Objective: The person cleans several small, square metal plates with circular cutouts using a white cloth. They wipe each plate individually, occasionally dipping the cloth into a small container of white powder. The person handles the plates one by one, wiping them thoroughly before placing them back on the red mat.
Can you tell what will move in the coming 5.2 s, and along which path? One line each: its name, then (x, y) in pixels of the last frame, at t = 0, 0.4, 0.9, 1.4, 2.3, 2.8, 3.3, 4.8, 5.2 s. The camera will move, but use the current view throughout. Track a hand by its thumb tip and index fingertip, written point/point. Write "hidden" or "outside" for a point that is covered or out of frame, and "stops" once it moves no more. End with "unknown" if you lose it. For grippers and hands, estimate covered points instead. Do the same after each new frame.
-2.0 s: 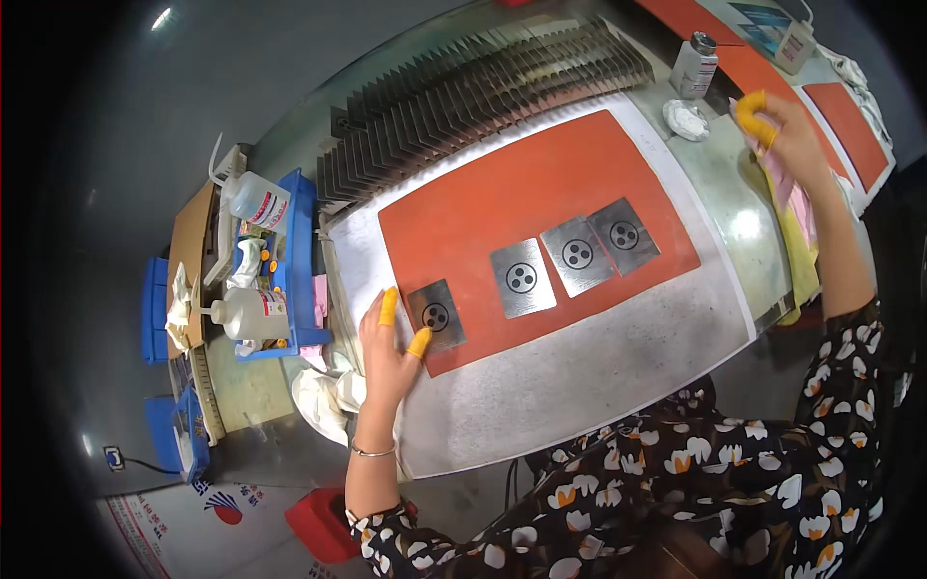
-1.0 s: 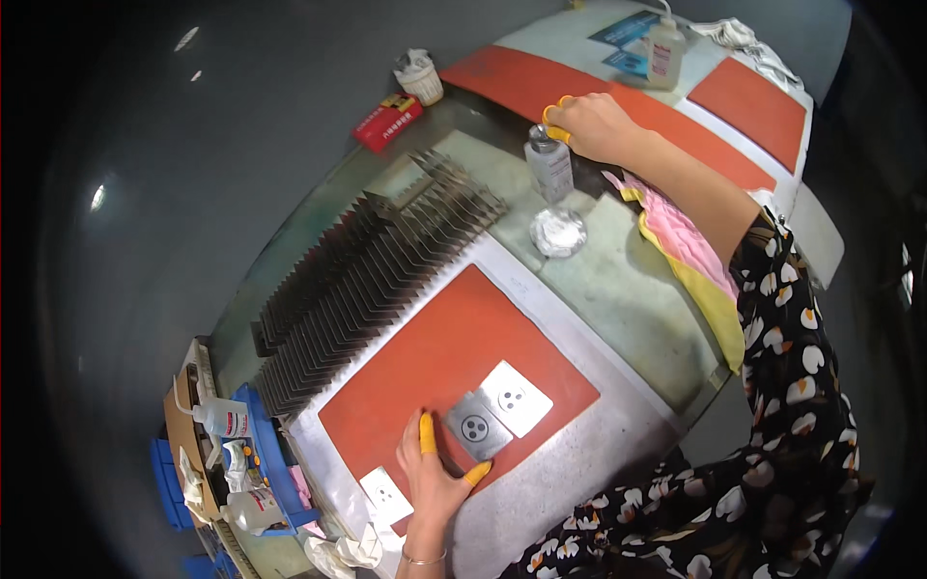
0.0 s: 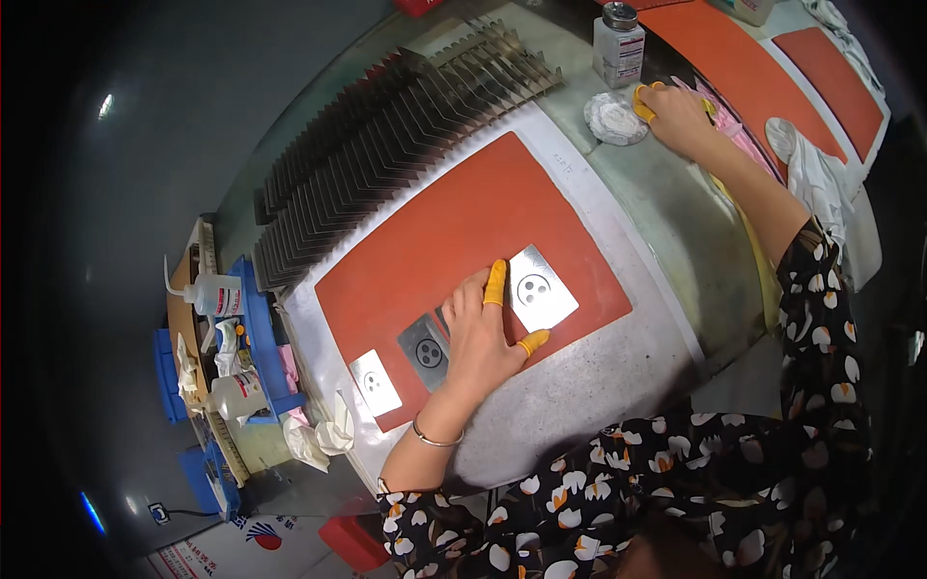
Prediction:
small pink wipe: hidden (579, 290) hidden hidden hidden hidden hidden (600, 282) hidden
left hand: (542, 338)/(501, 267) (442, 350)/(394, 309) (327, 364)/(316, 348) (332, 350)/(323, 338) (337, 353)/(323, 341) (339, 353)/(323, 339) (343, 352)/(327, 339) (342, 349)/(327, 334) (348, 350)/(333, 339)
right hand: (654, 109)/(646, 102) (582, 294)/(580, 279) (563, 314)/(563, 308) (551, 274)/(547, 268) (538, 252)/(541, 248) (502, 268)/(505, 261) (466, 298)/(466, 293) (500, 327)/(501, 324) (467, 357)/(463, 353)

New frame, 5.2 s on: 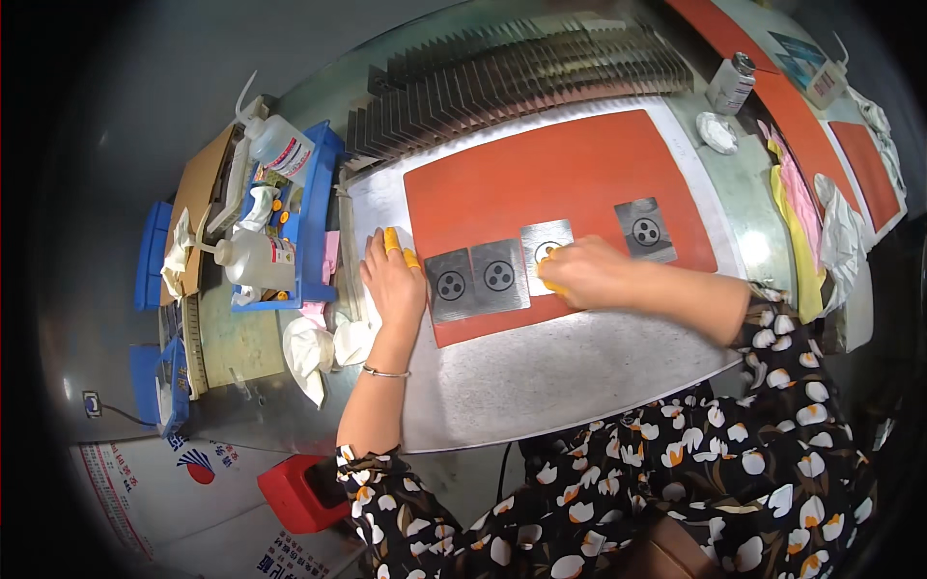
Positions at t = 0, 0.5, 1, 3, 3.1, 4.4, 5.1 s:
white cloth with round pad: (842, 246) (842, 246) (842, 246) (842, 246) (842, 246) (842, 246) (804, 326)
left hand: (406, 255)/(392, 239) (414, 255)/(403, 242) (407, 258)/(390, 240) (499, 364)/(497, 331) (500, 363)/(497, 330) (356, 299)/(332, 285) (710, 287)/(706, 211)
right hand: (558, 284)/(553, 279) (517, 306)/(514, 301) (548, 276)/(550, 266) (762, 218)/(767, 213) (768, 211)/(772, 206) (806, 186)/(812, 171) (814, 273)/(808, 241)

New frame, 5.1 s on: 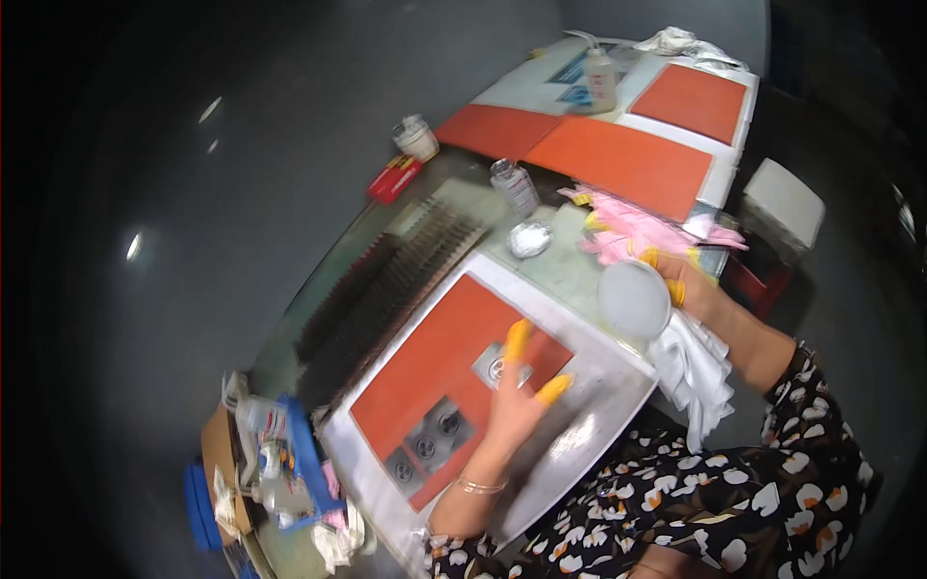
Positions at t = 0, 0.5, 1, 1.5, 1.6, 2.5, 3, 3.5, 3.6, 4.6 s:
white cloth with round pad: (669, 336) (512, 461) (544, 462) (521, 485) (506, 500) (305, 455) (295, 461) (290, 466) (292, 463) (639, 349)
clear squeeze bottle: (284, 492) (284, 492) (284, 492) (284, 492) (284, 492) (281, 485) (283, 483) (282, 487) (276, 486) (238, 479)
pink and yellow cloths: (645, 234) (645, 234) (645, 234) (645, 234) (645, 234) (645, 234) (645, 234) (645, 234) (645, 234) (554, 268)
left hand: (559, 380)/(518, 331) (498, 450)/(489, 425) (558, 472)/(556, 447) (460, 542)/(384, 522) (459, 545)/(383, 526) (298, 482)/(275, 491) (301, 489)/(282, 489) (295, 486)/(281, 490) (294, 483)/(279, 490) (581, 296)/(582, 286)
right hand: (635, 295)/(617, 273) (524, 425)/(505, 401) (538, 484)/(486, 439) (419, 509)/(434, 521) (417, 530)/(432, 539) (257, 436)/(245, 437) (239, 435)/(236, 444) (235, 435)/(232, 443) (239, 440)/(237, 448) (592, 318)/(606, 302)

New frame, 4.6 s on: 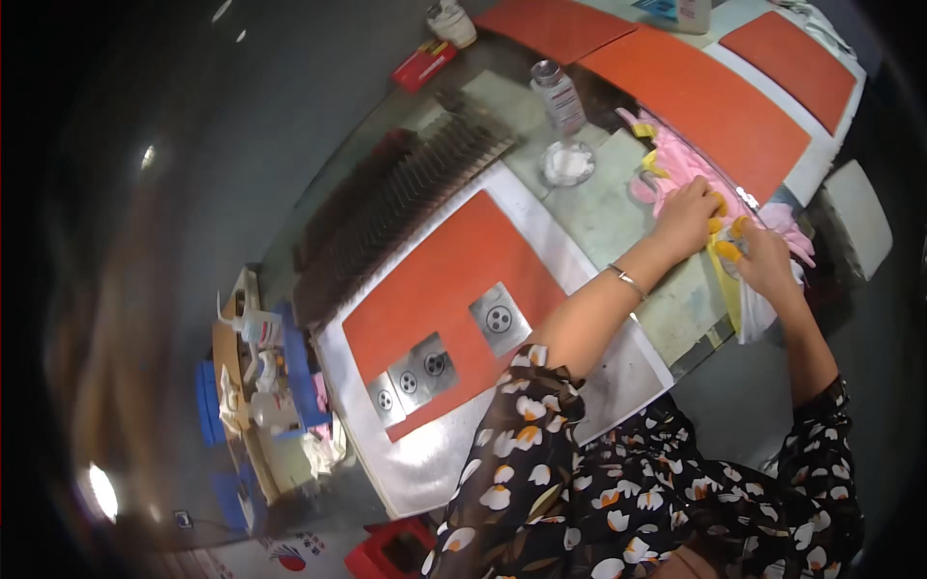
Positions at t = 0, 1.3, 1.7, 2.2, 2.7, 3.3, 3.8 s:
white cloth with round pad: (756, 297) (600, 398) (522, 376) (476, 378) (468, 391) (632, 353) (649, 323)
left hand: (715, 222)/(717, 211) (484, 440)/(456, 405) (470, 447)/(448, 416) (439, 447)/(414, 422) (411, 453)/(401, 434) (414, 434)/(383, 416) (490, 342)/(435, 281)
right hand: (724, 250)/(741, 237) (522, 379)/(527, 353) (447, 363)/(454, 343) (417, 381)/(421, 363) (410, 428)/(411, 411) (621, 267)/(597, 276) (603, 261)/(591, 262)

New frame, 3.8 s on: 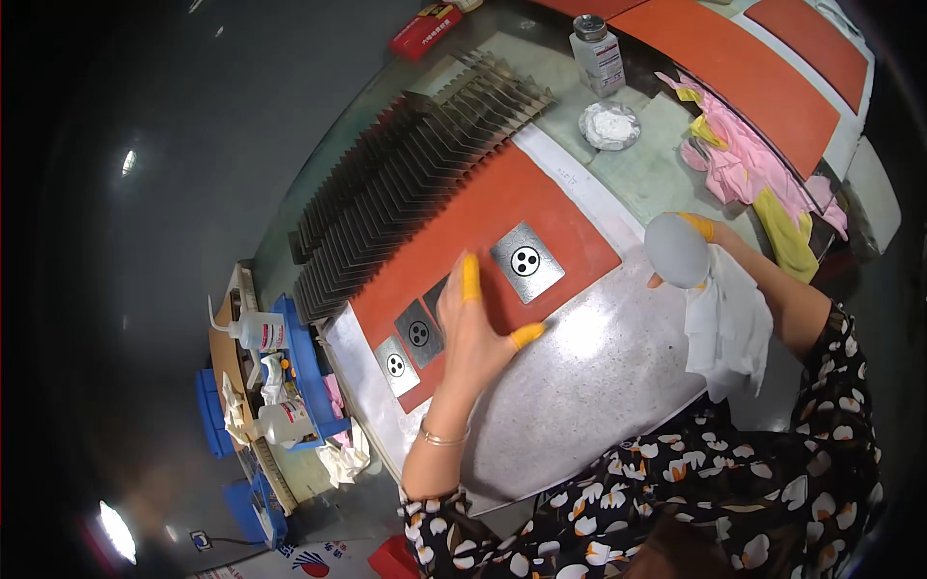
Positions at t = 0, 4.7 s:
left hand: (531, 331)/(464, 263) (447, 392)/(424, 362)
right hand: (668, 236)/(649, 237) (649, 186)/(636, 206)

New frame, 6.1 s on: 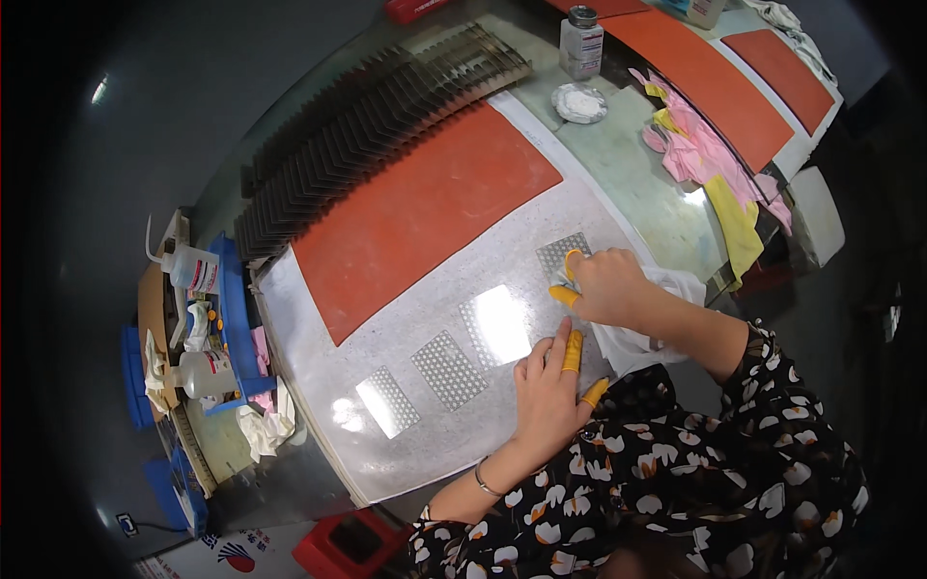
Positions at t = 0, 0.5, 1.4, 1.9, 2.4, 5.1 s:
white cloth with round pad: (645, 326) (656, 354) (605, 367) (522, 368) (564, 404) (716, 322)
left hand: (594, 387)/(573, 348) (517, 406)/(493, 374) (494, 432)/(471, 403) (491, 441)/(471, 418) (438, 451)/(416, 433) (522, 358)/(496, 278)
right hand: (557, 292)/(583, 274) (581, 353)/(595, 330) (514, 368)/(532, 341) (426, 356)/(443, 329) (488, 419)/(501, 391) (713, 279)/(706, 278)

